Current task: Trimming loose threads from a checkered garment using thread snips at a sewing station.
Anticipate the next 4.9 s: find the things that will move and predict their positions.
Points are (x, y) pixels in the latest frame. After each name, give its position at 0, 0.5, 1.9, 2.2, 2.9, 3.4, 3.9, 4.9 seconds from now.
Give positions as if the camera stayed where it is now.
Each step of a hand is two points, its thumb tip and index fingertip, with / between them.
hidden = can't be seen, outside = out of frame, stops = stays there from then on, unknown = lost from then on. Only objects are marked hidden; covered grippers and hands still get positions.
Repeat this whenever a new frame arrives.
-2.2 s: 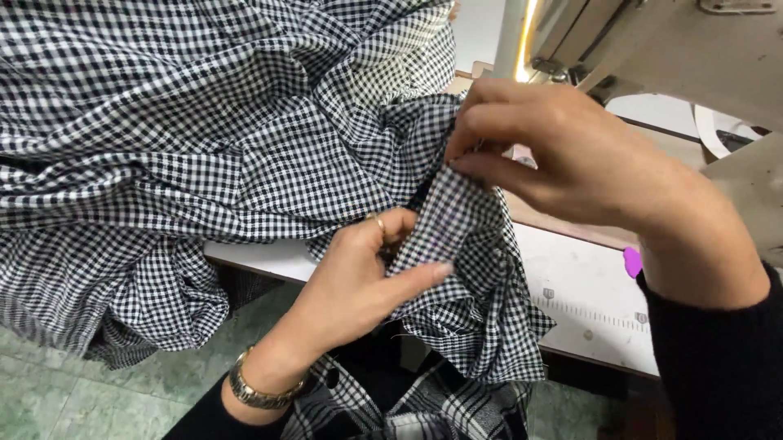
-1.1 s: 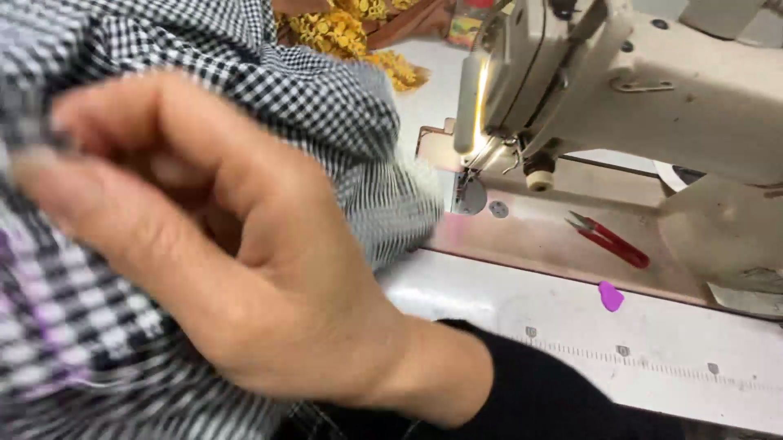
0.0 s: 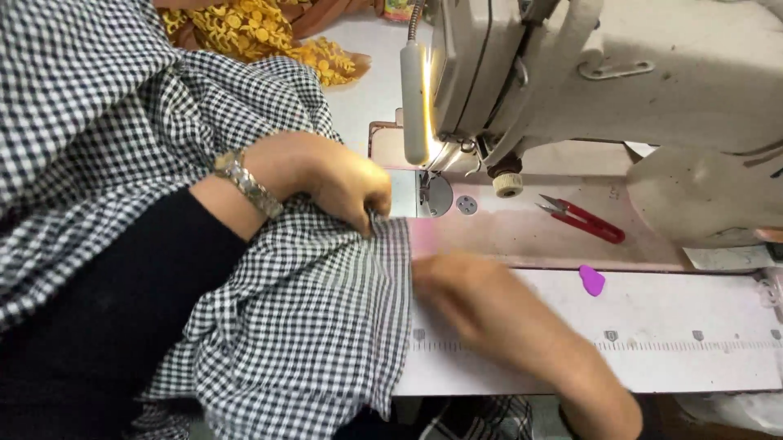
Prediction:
black-and-white checkered garment: (232, 232) (256, 238) (275, 239) (271, 237) (255, 234) (235, 242) (218, 261) (238, 254)
left hand: (373, 229)/(379, 223) (382, 228)/(384, 219) (384, 222)/(394, 220) (384, 215)/(401, 212) (371, 193)/(367, 191) (266, 292)/(215, 203) (79, 59)/(90, 78) (374, 172)/(348, 168)
right hand: (421, 295)/(391, 292) (454, 228)/(445, 226) (433, 210)/(426, 208) (468, 200)/(465, 187) (401, 239)/(391, 245) (397, 233)/(393, 247) (398, 252)/(387, 255) (414, 231)/(405, 226)

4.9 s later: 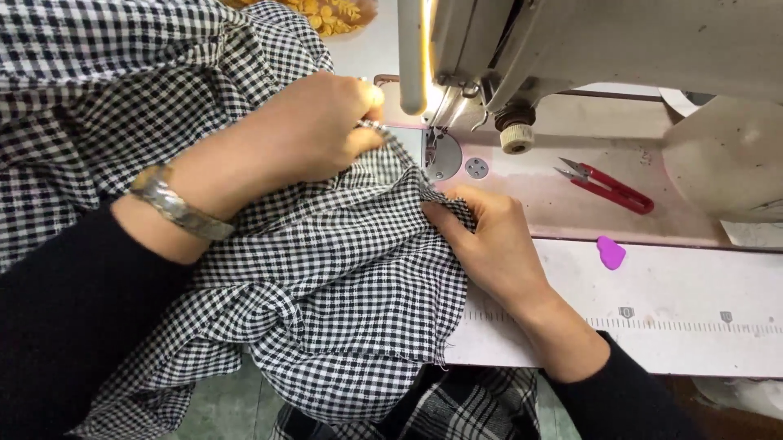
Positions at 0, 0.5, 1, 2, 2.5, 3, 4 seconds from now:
black-and-white checkered garment: (245, 220) (265, 200) (262, 192) (259, 196) (261, 201) (261, 199) (253, 142)
left hand: (388, 145)/(361, 140) (410, 147)/(413, 144) (362, 153)/(431, 147) (398, 214)/(403, 201) (388, 217)/(396, 210) (392, 216)/(396, 207) (364, 158)/(402, 163)
right hand: (426, 206)/(417, 201) (435, 215)/(431, 201) (442, 222)/(422, 196) (445, 209)/(429, 175) (450, 231)/(429, 177) (452, 226)/(435, 194) (432, 201)/(443, 205)

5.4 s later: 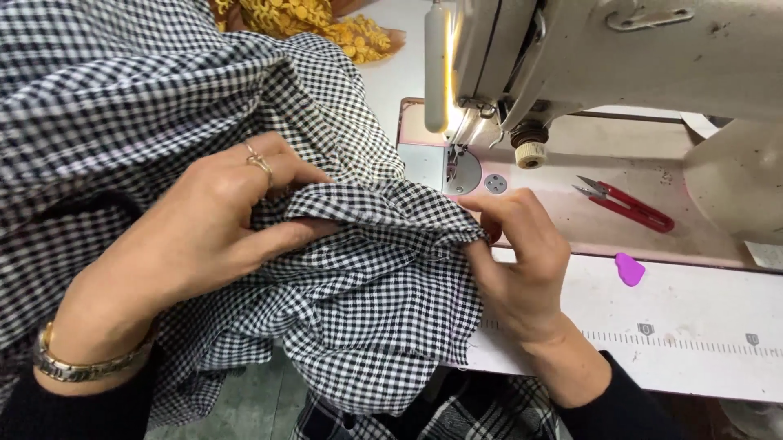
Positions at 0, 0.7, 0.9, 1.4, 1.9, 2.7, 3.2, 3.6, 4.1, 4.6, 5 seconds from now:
black-and-white checkered garment: (257, 183) (206, 192) (209, 227) (238, 228) (251, 234) (253, 243) (262, 242) (266, 236) (266, 235) (273, 232) (276, 234)
left hand: (325, 232)/(330, 184) (265, 257)/(279, 237) (212, 120)/(237, 134) (379, 115)/(334, 105) (440, 283)/(436, 227) (389, 282)/(406, 281) (428, 260)/(420, 251) (418, 251)/(423, 239) (413, 262)/(418, 258) stops
right hand: (478, 225)/(461, 206) (492, 218)/(483, 218) (486, 259)/(475, 253) (454, 265)/(433, 248) (453, 261)/(432, 247) (481, 285)/(449, 247) (451, 249)/(465, 264) (454, 251)/(452, 245) (454, 257)/(447, 241) (458, 254)/(448, 245) (451, 254)/(448, 251)

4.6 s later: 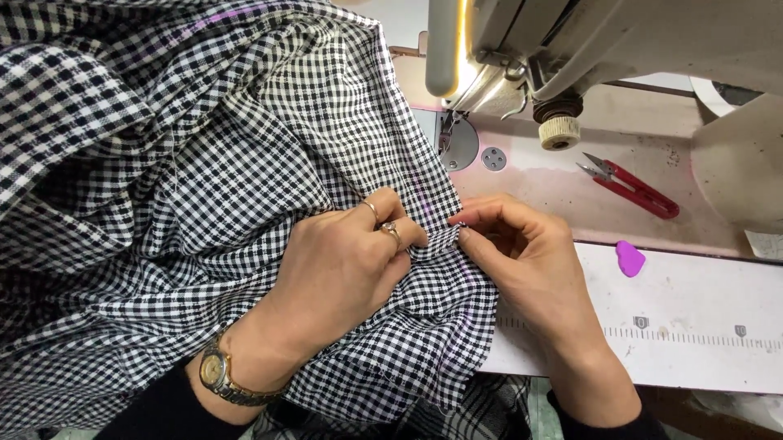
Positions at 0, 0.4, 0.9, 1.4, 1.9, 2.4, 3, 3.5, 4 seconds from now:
black-and-white checkered garment: (232, 208) (237, 210) (237, 212) (240, 212) (241, 213) (241, 213) (241, 214) (245, 211) (262, 190)
right hand: (460, 236)/(450, 224) (452, 235)/(448, 231) (454, 236)/(449, 232) (455, 238)/(450, 236) (454, 238)/(452, 239) (454, 238)/(453, 238) (454, 236)/(454, 240) (463, 228)/(458, 225) (624, 245)/(641, 245)

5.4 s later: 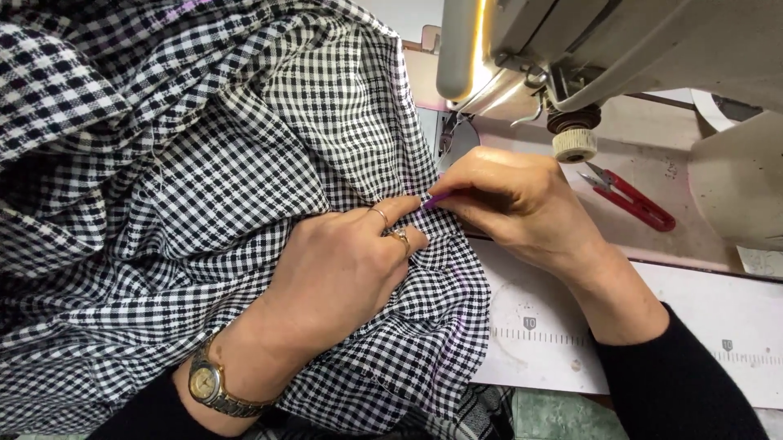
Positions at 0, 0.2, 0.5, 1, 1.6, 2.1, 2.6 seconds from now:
black-and-white checkered garment: (232, 208) (234, 208) (235, 206) (230, 204) (216, 208) (218, 216) (224, 213)
purple tailor's chalk: (436, 199) (439, 200) (517, 190) hidden hidden hidden (521, 180)
left hand: (405, 254)/(418, 246) (407, 250)/(417, 247) (408, 250)/(418, 245) (411, 246)/(426, 235) (428, 255)/(431, 233) (418, 232)/(416, 218) (414, 241)/(443, 232)
right hand: (438, 202)/(435, 197) (444, 202)/(439, 195) (510, 193)/(508, 187) (479, 192)/(476, 214) (442, 223)/(446, 236) (452, 228)/(442, 229) (456, 231)/(455, 247)

